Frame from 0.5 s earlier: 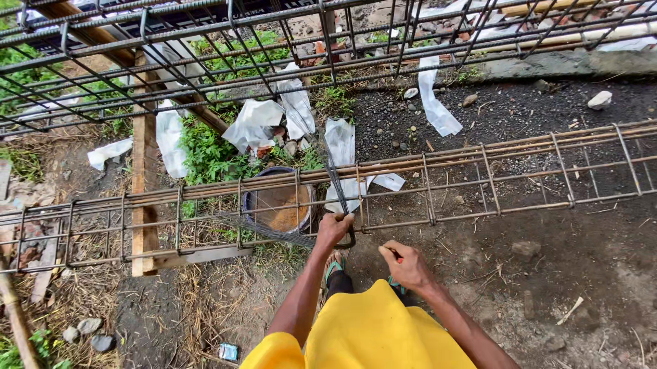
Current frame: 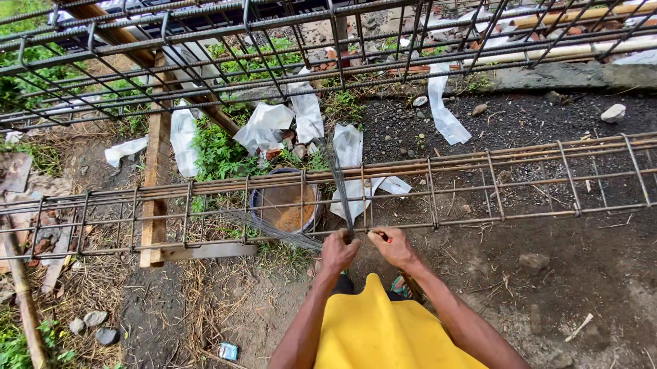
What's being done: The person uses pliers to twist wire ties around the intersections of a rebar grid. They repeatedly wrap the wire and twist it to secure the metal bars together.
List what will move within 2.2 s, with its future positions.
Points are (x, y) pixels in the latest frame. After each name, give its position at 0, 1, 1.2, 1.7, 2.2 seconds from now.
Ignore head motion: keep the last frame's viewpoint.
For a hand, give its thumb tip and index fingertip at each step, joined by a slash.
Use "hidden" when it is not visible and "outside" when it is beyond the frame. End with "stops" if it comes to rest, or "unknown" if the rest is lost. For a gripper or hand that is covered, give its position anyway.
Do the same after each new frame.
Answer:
bundle of thin tie wire: (345, 208) (332, 219) stops
metal pliers: (411, 284) (383, 281) (380, 280) (380, 277) (383, 276)
left hand: (358, 242)/(354, 243) (352, 251)/(349, 237) stops
right hand: (369, 235)/(368, 232) (344, 245)/(346, 246) (344, 247)/(347, 249) (346, 243)/(350, 250) (349, 241)/(352, 246)

